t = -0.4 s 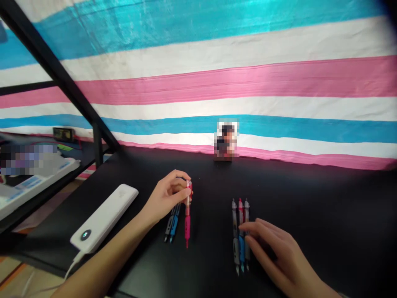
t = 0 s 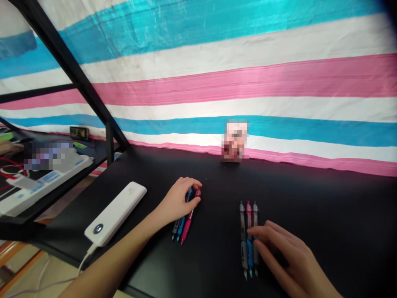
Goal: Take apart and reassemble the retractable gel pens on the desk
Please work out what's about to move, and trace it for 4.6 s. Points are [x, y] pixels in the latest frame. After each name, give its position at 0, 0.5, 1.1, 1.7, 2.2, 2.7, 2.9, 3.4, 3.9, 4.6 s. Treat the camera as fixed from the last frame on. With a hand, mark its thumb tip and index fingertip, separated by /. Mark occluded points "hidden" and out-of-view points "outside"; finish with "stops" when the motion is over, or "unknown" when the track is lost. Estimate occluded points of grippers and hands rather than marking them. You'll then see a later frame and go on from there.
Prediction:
pink gel pen: [189, 218] [211, 200] stops
black gel pen with grey grip: [243, 238] [243, 238] [233, 243] [232, 237] [232, 230] [236, 223] [235, 223] [233, 219] stops
left hand: [197, 198]/[202, 188] [220, 221]/[237, 215] [229, 237]/[241, 248] [234, 239]/[234, 231] [226, 232]/[232, 224] [213, 218]/[221, 217] [214, 219]/[222, 216] [211, 216]/[219, 213] stops
right hand: [259, 245]/[250, 236] [267, 237]/[256, 233] [268, 240]/[257, 235] [254, 245]/[257, 257] [262, 238]/[262, 251] [264, 231]/[260, 234] [264, 228]/[264, 242] [265, 221]/[268, 237] [265, 217]/[269, 239] [266, 218]/[268, 238]

